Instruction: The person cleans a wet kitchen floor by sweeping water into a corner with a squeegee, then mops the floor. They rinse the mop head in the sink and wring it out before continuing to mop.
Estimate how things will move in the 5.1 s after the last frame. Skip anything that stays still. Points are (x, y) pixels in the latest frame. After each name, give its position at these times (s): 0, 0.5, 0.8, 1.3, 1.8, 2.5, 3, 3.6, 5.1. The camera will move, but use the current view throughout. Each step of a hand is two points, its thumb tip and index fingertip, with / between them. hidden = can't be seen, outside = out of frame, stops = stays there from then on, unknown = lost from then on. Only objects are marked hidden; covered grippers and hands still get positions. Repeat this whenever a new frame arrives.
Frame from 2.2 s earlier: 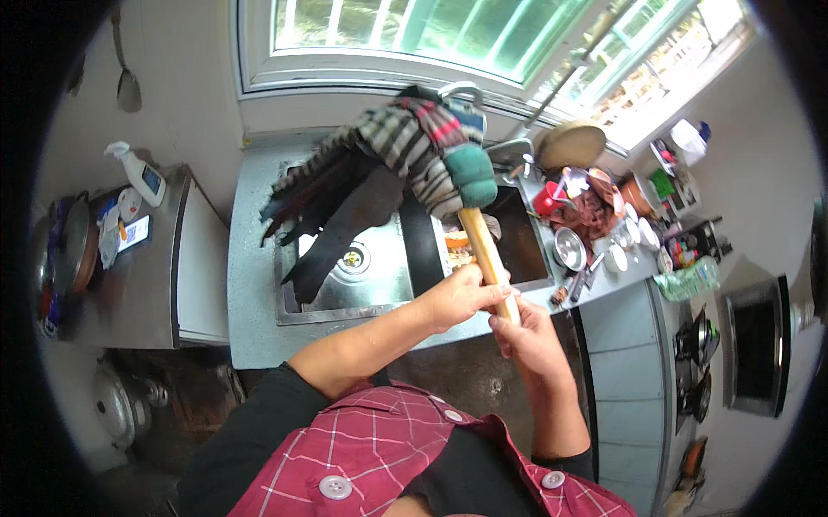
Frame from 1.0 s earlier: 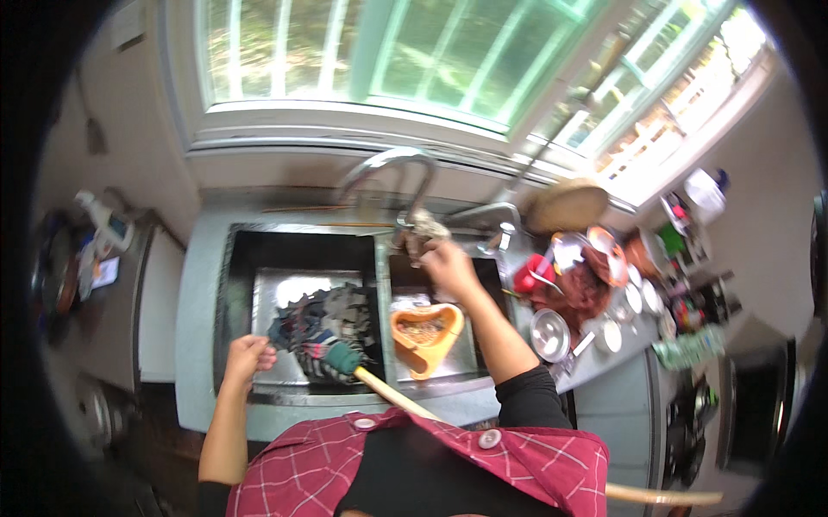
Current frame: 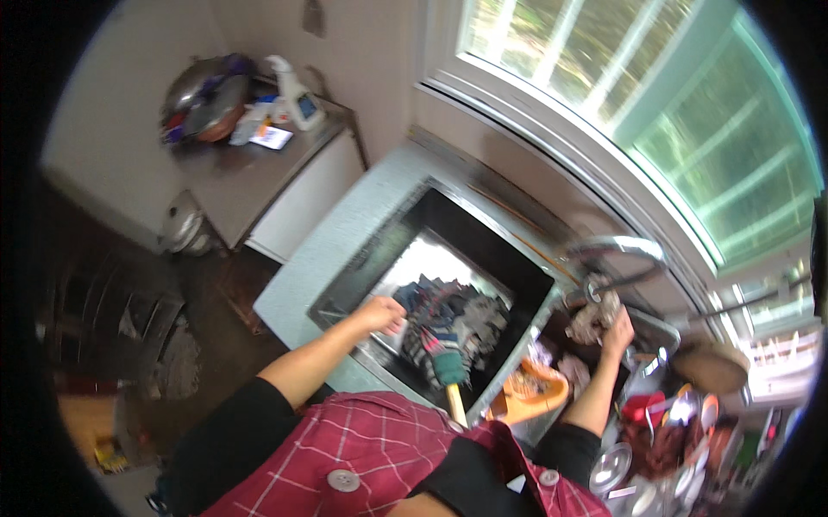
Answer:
rag mop with wooden handle: (444, 341) (444, 341) (444, 341) (446, 337) (422, 285) (414, 301) (413, 294) (411, 317) (414, 296)
crumpled beige dishcloth: (594, 318) (636, 329) (636, 307) (613, 297) stops
left hand: (401, 314)/(403, 315) (384, 315)/(384, 316) (413, 325)/(397, 320) (442, 320)/(443, 339) (416, 253)/(420, 245) (416, 273)/(397, 248) (422, 267)/(423, 273) (432, 285)/(423, 287) (421, 232)/(421, 236)
right hand: (622, 312)/(621, 305) (683, 333)/(679, 332) (671, 306)/(671, 308) (463, 340)/(493, 335) (446, 286)/(458, 272) (483, 285)/(504, 293) (442, 289)/(442, 269) (441, 290)/(441, 297) (446, 260)/(469, 263)

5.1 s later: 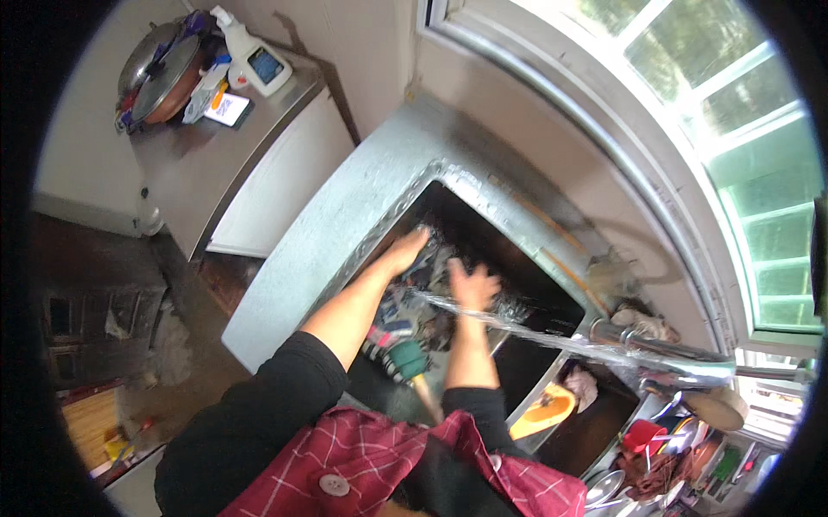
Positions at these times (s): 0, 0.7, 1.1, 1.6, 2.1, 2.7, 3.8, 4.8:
rag mop with wooden handle: (414, 314) (401, 349) (424, 324) (396, 348) (406, 343) (396, 347) (400, 343) (412, 326)
left hand: (425, 230)/(425, 230) (434, 300)/(427, 298) (435, 235)/(425, 233) (423, 304)/(421, 287) (440, 282)/(428, 288) (430, 305)/(429, 282) (412, 289)/(402, 266) (414, 253)/(406, 246)
right hand: (455, 265)/(482, 267) (442, 311)/(444, 319) (504, 299)/(533, 306) (411, 339)/(418, 322) (450, 279)/(451, 287) (415, 334)/(420, 315) (424, 327)/(427, 312) (424, 285)/(444, 270)

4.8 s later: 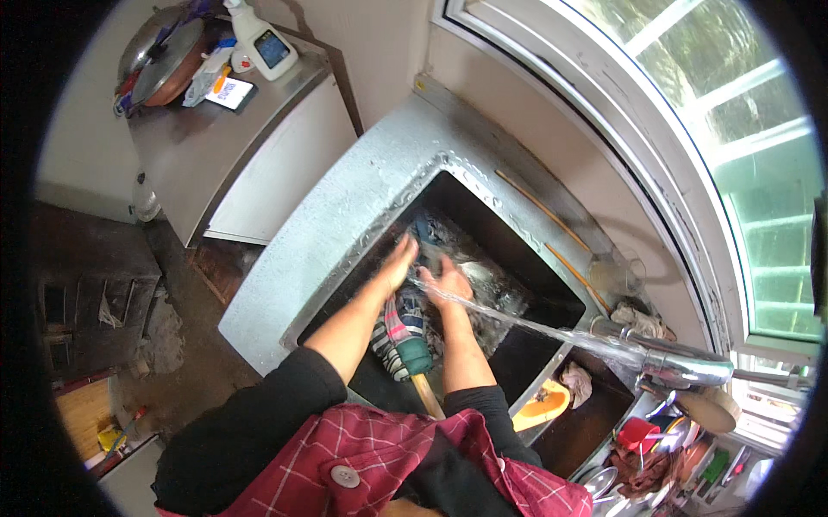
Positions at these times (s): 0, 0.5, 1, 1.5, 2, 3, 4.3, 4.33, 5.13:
rag mop with wooden handle: (411, 314) (412, 348) (426, 309) (427, 302) (451, 324) (423, 349) (425, 341) (428, 339) (426, 318)
left hand: (415, 242)/(407, 233) (447, 310)/(433, 306) (419, 253)/(394, 240) (423, 290)/(398, 264) (477, 354)/(471, 315) (428, 321)/(421, 314) (451, 293)/(441, 298) (453, 287)/(441, 294) (388, 239)/(419, 249)
right hand: (425, 273)/(445, 258) (443, 316)/(446, 325) (484, 284)/(513, 276) (484, 315)/(489, 309) (464, 363)/(473, 356) (428, 335)/(443, 326) (463, 286)/(458, 297) (466, 282)/(462, 293) (477, 328)/(486, 317)

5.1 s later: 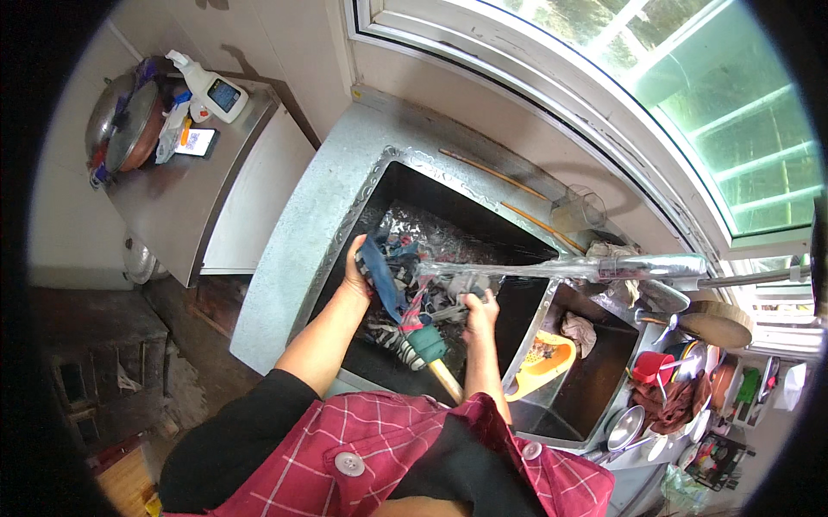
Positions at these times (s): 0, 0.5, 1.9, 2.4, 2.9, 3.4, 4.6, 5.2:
rag mop with wooden handle: (414, 297) (418, 268) (421, 307) (410, 302) (415, 312) (406, 290) (400, 306) (407, 316)
left hand: (361, 232)/(392, 235) (380, 237)/(380, 227) (430, 240)/(420, 246) (394, 231)/(410, 242) (428, 258)/(420, 262) (381, 220)/(396, 234) (389, 249)/(396, 255) (400, 248)/(394, 258)
right hand: (465, 298)/(473, 285) (421, 264)/(450, 235) (447, 247)/(451, 261) (424, 283)/(428, 264) (437, 255)/(442, 266) (415, 255)/(428, 240) (415, 291)/(414, 270) (423, 251)/(429, 252)

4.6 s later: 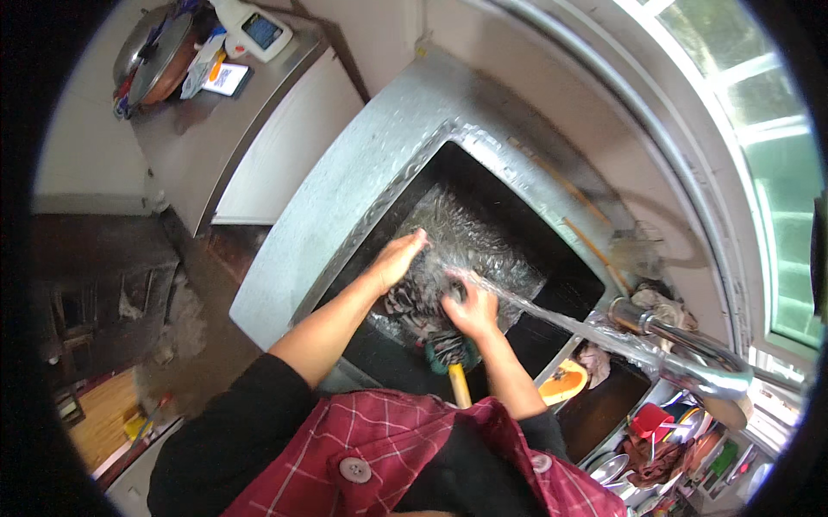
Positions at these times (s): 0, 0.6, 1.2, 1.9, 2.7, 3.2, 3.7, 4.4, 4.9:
rag mop with wooden handle: (427, 304) (430, 309) (434, 319) (438, 296) (418, 325) (425, 298) (419, 323) (408, 313) (429, 321)
left hand: (428, 240)/(433, 245) (437, 234)/(428, 242) (443, 315)/(454, 285) (393, 251)/(391, 247) (432, 288)/(430, 278) (441, 235)/(430, 206) (444, 276)/(441, 267) (416, 250)/(399, 225) (452, 268)/(443, 264)
right hand: (448, 292)/(450, 268) (461, 243)/(467, 245) (443, 318)/(450, 300) (523, 262)/(547, 272) (441, 281)/(447, 289) (462, 256)/(491, 255) (439, 291)/(446, 286) (418, 279)/(420, 260) (456, 268)/(460, 271)

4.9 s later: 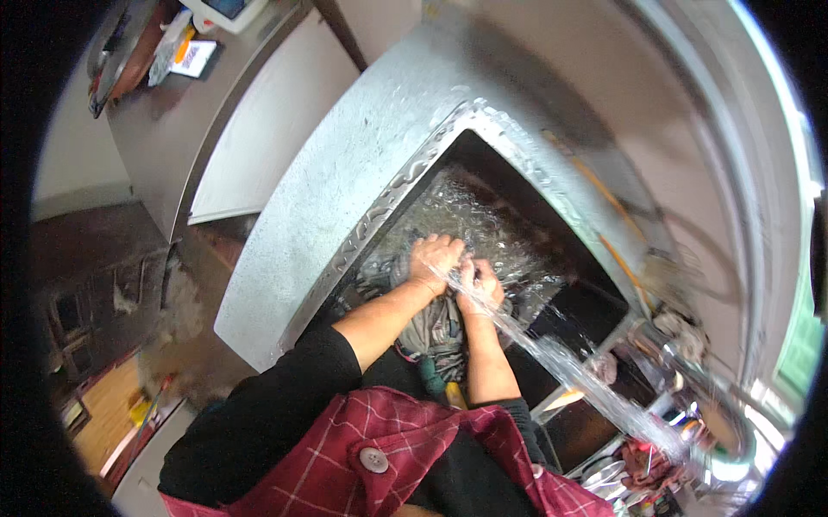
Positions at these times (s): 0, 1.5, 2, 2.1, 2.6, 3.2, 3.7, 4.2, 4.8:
rag mop with wooden handle: (437, 321) (468, 295) (438, 329) (436, 323) (455, 289) (432, 315) (466, 279) (434, 315) (458, 289)
left hand: (465, 260)/(454, 255) (478, 218)/(467, 191) (446, 300)/(447, 274) (444, 299)/(438, 284) (441, 181)/(444, 199) (445, 298)/(433, 264) (450, 170)/(445, 175) (440, 291)/(448, 273) (449, 204)/(442, 198)
right hand: (470, 263)/(473, 265) (522, 259)/(551, 269) (458, 310)/(474, 291) (452, 300)/(466, 293) (516, 229)/(524, 230) (444, 299)/(450, 283) (533, 233)/(548, 249) (431, 326)/(442, 311) (545, 269)/(572, 266)

